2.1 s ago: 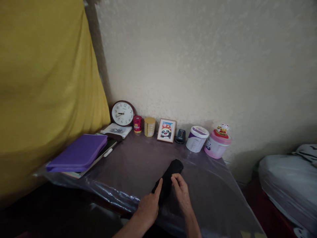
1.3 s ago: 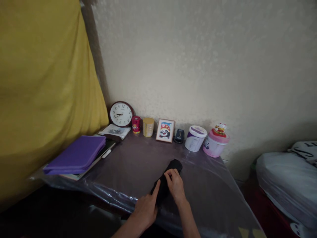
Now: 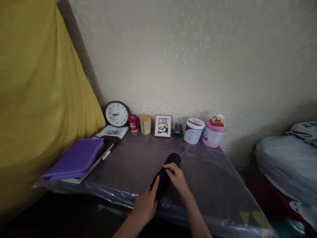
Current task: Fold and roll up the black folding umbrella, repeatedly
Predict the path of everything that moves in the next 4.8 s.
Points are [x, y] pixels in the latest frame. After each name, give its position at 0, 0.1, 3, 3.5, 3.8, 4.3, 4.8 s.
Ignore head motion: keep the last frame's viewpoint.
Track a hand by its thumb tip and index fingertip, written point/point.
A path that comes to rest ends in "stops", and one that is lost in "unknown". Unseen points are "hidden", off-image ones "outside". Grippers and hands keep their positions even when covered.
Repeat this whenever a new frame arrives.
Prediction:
black folding umbrella: [165, 176] [165, 176] [178, 178] [168, 171] [170, 171] [175, 177] [175, 181]
left hand: [154, 201]/[157, 177] [154, 200]/[157, 177] [164, 195]/[163, 200] [165, 191]/[161, 185] [163, 190]/[161, 183] [165, 197]/[161, 181] [163, 200]/[159, 182]

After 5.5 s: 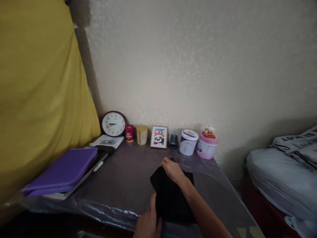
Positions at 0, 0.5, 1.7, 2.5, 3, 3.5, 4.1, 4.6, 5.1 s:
black folding umbrella: [171, 194] [171, 192] [172, 192] [170, 187] [171, 187] stops
left hand: [158, 216]/[155, 193] [158, 224]/[165, 194] [160, 220]/[159, 192] [163, 213]/[157, 193] [164, 216]/[159, 194] unknown
right hand: [164, 165]/[161, 167] [162, 170]/[159, 171] [176, 162]/[174, 162] [182, 191]/[183, 185] [160, 187]/[160, 178] [155, 195]/[152, 196] [155, 199]/[152, 201] [156, 198]/[156, 205] [163, 192]/[160, 199]

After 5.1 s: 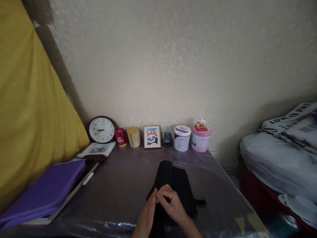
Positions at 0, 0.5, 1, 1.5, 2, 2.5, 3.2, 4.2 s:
left hand: [155, 202]/[157, 191] [163, 219]/[155, 196] [164, 219]/[157, 197] [164, 217]/[157, 195] [165, 217]/[157, 197] [164, 216]/[158, 202] [161, 221]/[158, 201] [162, 221]/[154, 198]
right hand: [157, 196]/[155, 205] [161, 170]/[158, 172] [191, 180]/[191, 177] [185, 191]/[186, 185] [161, 187]/[160, 178] [157, 193]/[153, 185] [158, 196]/[153, 197] [167, 161]/[165, 160]

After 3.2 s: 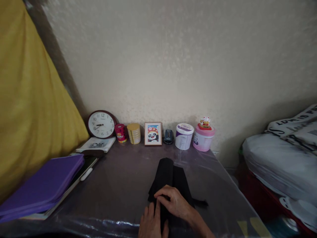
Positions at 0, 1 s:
right hand: [159, 196]/[154, 198] [168, 160]/[165, 159]

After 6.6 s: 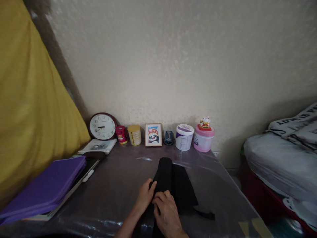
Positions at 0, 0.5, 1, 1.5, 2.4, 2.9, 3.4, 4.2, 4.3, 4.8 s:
left hand: [157, 181]/[156, 187] [152, 179]/[153, 188] [152, 180]/[154, 183] [158, 190]/[161, 183] [161, 215]/[156, 191] [162, 214]/[156, 191] [164, 214]/[157, 193] [163, 215]/[155, 192] [164, 213]/[156, 194] [160, 214]/[156, 195]
right hand: [159, 206]/[152, 205] [160, 204]/[156, 197] [160, 205]/[157, 195] [162, 208]/[155, 195] [193, 190]/[193, 184] [181, 194]/[183, 187] [163, 194]/[160, 185] [159, 201]/[154, 205] [161, 197]/[156, 201] [160, 175]/[155, 174]

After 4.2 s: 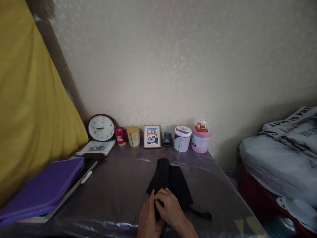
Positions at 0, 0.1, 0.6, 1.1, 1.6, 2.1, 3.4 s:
right hand: [158, 200]/[152, 205] [160, 196]/[155, 201] [159, 176]/[154, 175] [161, 164]/[159, 160] [187, 183]/[187, 178] [182, 192]/[186, 184] [162, 197]/[156, 192]

